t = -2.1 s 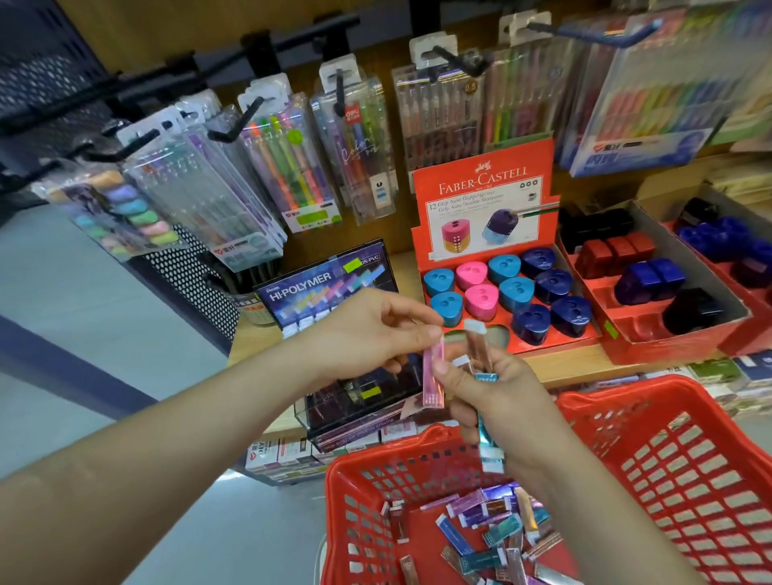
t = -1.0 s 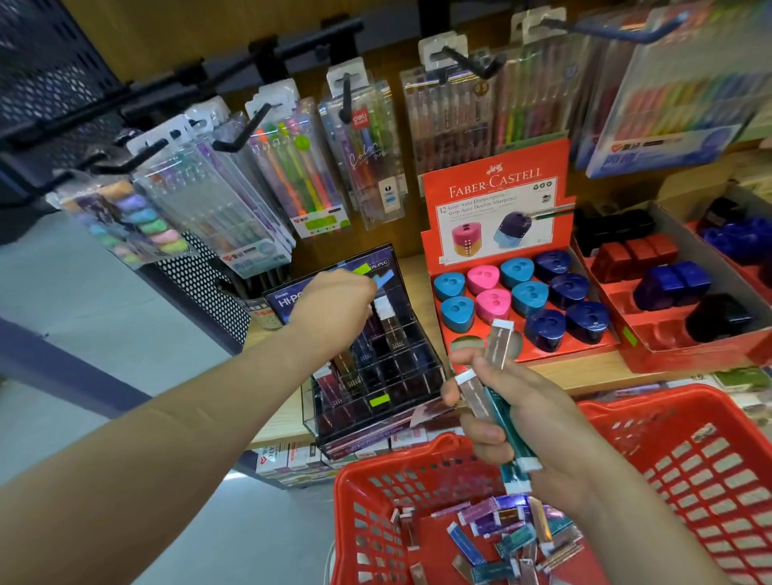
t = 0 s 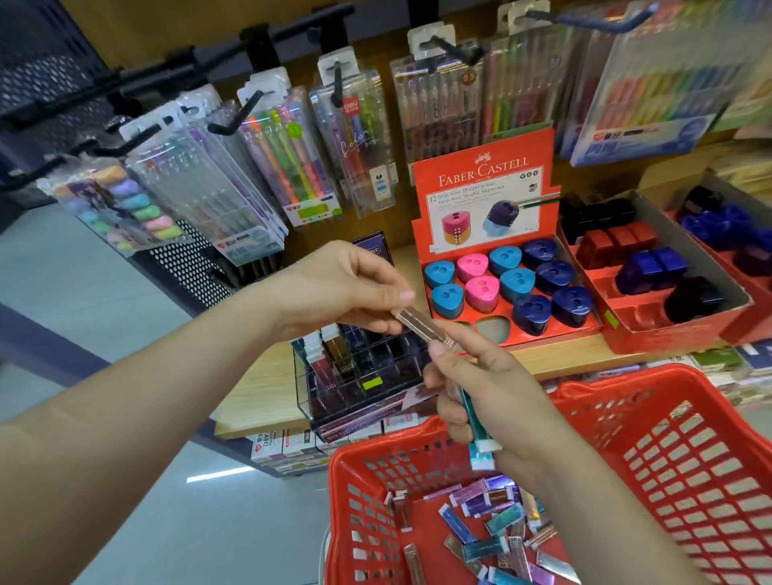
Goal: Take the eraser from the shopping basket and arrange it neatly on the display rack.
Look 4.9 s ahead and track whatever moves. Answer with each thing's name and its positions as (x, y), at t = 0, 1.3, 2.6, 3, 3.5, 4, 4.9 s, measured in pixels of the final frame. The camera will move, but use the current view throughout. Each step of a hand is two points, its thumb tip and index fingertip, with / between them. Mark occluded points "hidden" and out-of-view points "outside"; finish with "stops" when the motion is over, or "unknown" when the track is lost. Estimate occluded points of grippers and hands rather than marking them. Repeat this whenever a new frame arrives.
brown lead refill case: (422, 327) (385, 316) stops
teal lead refill case: (475, 420) (473, 347) (371, 278) (283, 314) (287, 343) (297, 357) hidden
brown lead refill case: hidden (498, 379) (463, 360) (438, 357) (404, 374) (376, 384) (367, 377)
brown lead refill case: hidden (510, 403) (472, 392) (462, 392) (441, 418) (422, 419) hidden
teal lead refill case: (480, 455) (504, 427) (460, 417) (463, 452) (445, 468) (440, 482) (448, 467)
left hand: (410, 300)/(413, 301) (381, 292)/(383, 287) (346, 267)/(354, 262) (279, 281)/(279, 281) (287, 318)/(286, 317) (294, 332)/(284, 341) (374, 345)/(379, 344)
right hand: (426, 342)/(411, 317) (468, 347)/(448, 340) (448, 349)/(431, 335) (439, 350)/(419, 352) (405, 374)/(400, 370) (390, 386)/(402, 371) (386, 372)/(400, 330)

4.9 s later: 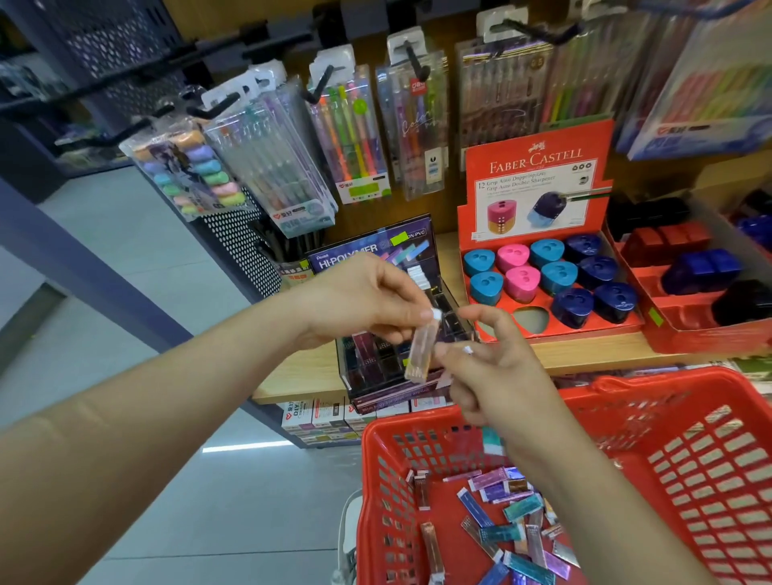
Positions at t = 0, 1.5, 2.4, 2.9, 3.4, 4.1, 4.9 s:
brown lead refill case: (422, 346) (381, 328) (382, 337) stops
brown lead refill case: hidden (457, 327) (401, 288) (400, 286) (378, 316) (381, 332) hidden
teal lead refill case: (492, 439) (510, 429) (482, 371) (506, 363) (492, 357) (468, 362) (459, 331)
left hand: (425, 319)/(428, 319) (389, 301)/(387, 303) (376, 286)/(379, 271) (391, 271)/(394, 263) (382, 295)/(382, 288) (380, 311)/(378, 300) (428, 325)/(434, 322)
right hand: (435, 345)/(450, 307) (469, 346)/(460, 338) (477, 351)/(479, 317) (484, 346)/(472, 325) (479, 346)/(458, 343) (458, 358)/(460, 341) (471, 347)/(481, 343)

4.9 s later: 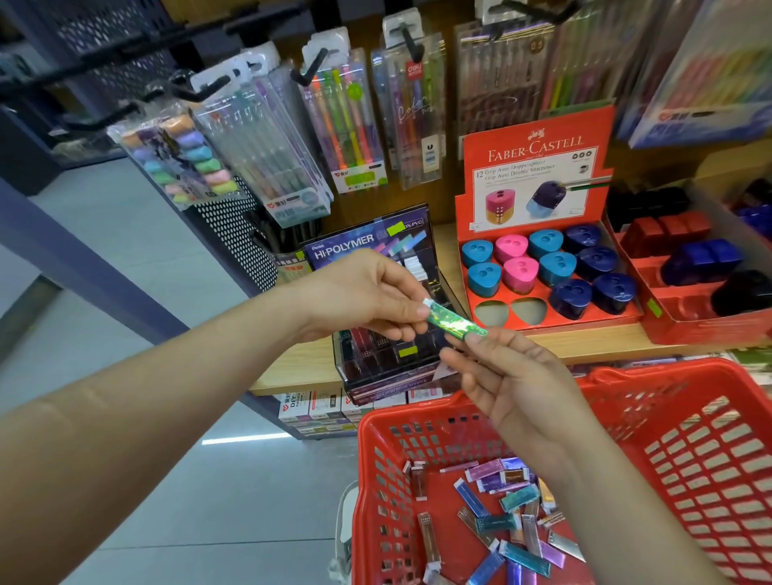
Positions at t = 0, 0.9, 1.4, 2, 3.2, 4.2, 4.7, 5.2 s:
teal lead refill case: (455, 322) (333, 313) (332, 316) (338, 323) hidden (342, 324) (342, 324) hidden
teal lead refill case: hidden hidden hidden hidden hidden (520, 520) (561, 450) (526, 359)
teal lead refill case: hidden hidden hidden hidden hidden hidden (624, 566) (656, 457)
bunch of brown and purple lead refill cases: hidden hidden hidden hidden hidden (611, 552) (594, 495) (575, 357)
left hand: (424, 315)/(430, 312) (325, 292)/(323, 289) (325, 297)/(324, 295) (336, 300)/(328, 293) (532, 560)/(491, 460) (520, 510)/(531, 508) (562, 442)/(567, 440) (522, 320)/(520, 339)
right hand: (467, 337)/(477, 334) (455, 363)/(451, 318) (460, 365)/(450, 319) (477, 369)/(460, 325) (540, 547)/(522, 455) (592, 531)/(574, 500) (554, 484)/(545, 441) (526, 402)/(507, 334)

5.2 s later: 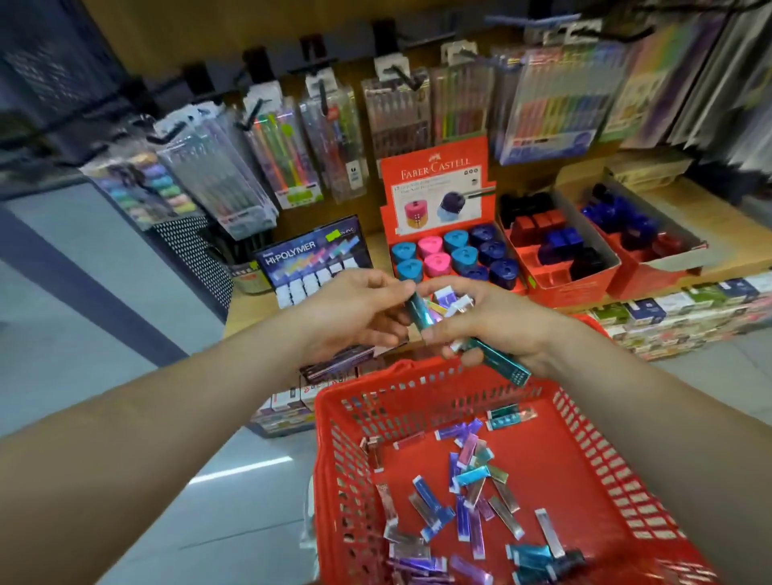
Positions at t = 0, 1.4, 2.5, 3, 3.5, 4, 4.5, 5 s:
teal lead refill case: (420, 312) (288, 315) hidden hidden hidden hidden hidden (288, 317)
pink lead refill case: hidden (370, 321) (333, 311) (306, 317) (309, 327) (321, 314) (309, 327) (309, 327)
teal lead refill case: (501, 363) (419, 372) (407, 361) (423, 336) (393, 329) (373, 339) (330, 297) (278, 307)
gold lead refill case: hidden (380, 311) (384, 311) (423, 304) (400, 304) (381, 304) (386, 292) (376, 309)
bunch of brown and purple lead refill cases: (450, 306) (398, 319) (392, 305) (434, 325) (417, 326) (398, 331) stops
left hand: (414, 286)/(415, 300) (287, 299)/(284, 292) (330, 300)/(340, 284) (300, 298)/(299, 293) (303, 307)/(299, 302) (321, 307)/(312, 294) (314, 281)/(315, 279) (273, 292)/(268, 297)
right hand: (420, 340)/(407, 297) (363, 318)/(365, 316) (362, 290)/(366, 298) (413, 323)/(415, 301) (384, 322)/(386, 293) (364, 329)/(371, 297) (362, 314)/(363, 281) (367, 316)/(364, 312)

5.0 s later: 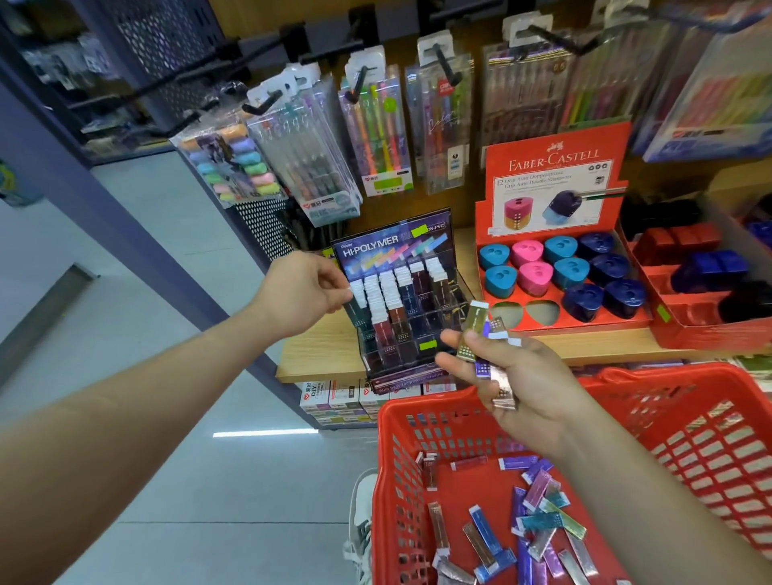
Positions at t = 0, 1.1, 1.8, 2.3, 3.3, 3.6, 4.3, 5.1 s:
brown lead refill case: (402, 329) (402, 329) hidden hidden (395, 293) (385, 275) (384, 256) (382, 232)
brown lead refill case: (398, 320) (398, 320) (398, 320) (398, 320) (398, 320) (398, 320) (399, 316) (391, 272)
teal lead refill case: (353, 308) (366, 328) stops
gold lead refill case: (473, 330) (443, 335) (377, 284) (392, 296) (442, 310) (441, 299) (450, 303) (456, 296)
bunch of brown and purple lead refill cases: (498, 365) (486, 350) (507, 349) (511, 349) (475, 308) (474, 301) (478, 298) (485, 305)
left hand: (351, 291)/(345, 296) (371, 285)/(370, 282) (369, 261)/(369, 265) (381, 287)/(384, 281) (407, 305)/(386, 292) (378, 263)/(376, 261) (401, 283)/(404, 270) (388, 260)/(391, 250)
right hand: (462, 337)/(457, 332) (444, 353)/(451, 344) (479, 338)/(472, 319) (487, 333)/(482, 329) (448, 316)/(456, 318) (447, 311)/(457, 308) (454, 312)/(453, 300) (452, 305)/(459, 299)

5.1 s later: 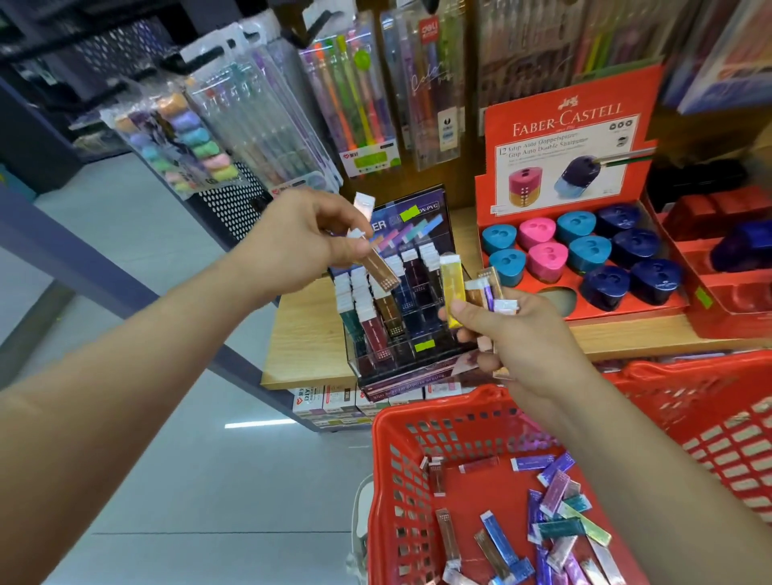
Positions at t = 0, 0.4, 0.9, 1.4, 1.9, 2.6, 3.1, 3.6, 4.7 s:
brown lead refill case: (362, 217) (411, 240) (442, 271) (444, 288) (448, 293) stops
brown lead refill case: (376, 264) (437, 273) (509, 267) (490, 282) (453, 262) (443, 283) hidden hidden hidden
gold lead refill case: (454, 289) (462, 279) (534, 271) (514, 287) (524, 288) (509, 293) (484, 296) (380, 294) (396, 328)
bunch of brown and purple lead refill cases: (489, 298) (502, 287) (568, 282) (549, 297) (558, 298) (557, 306) (538, 303) (540, 326) (515, 319)
left hand: (371, 250)/(373, 239) (417, 239)/(423, 230) (441, 245)/(446, 239) (451, 277)/(444, 254) (437, 247)/(439, 244) (446, 262)/(438, 259) (479, 271)/(480, 270) (374, 274)/(369, 276) (403, 295)/(404, 278)
right hand: (449, 301)/(458, 291) (460, 296)/(471, 292) (525, 287)/(527, 281) (505, 302)/(517, 296) (518, 302)/(518, 296) (503, 307)/(516, 310) (483, 310)/(495, 306) (518, 298)/(493, 290) (487, 330)/(490, 322)

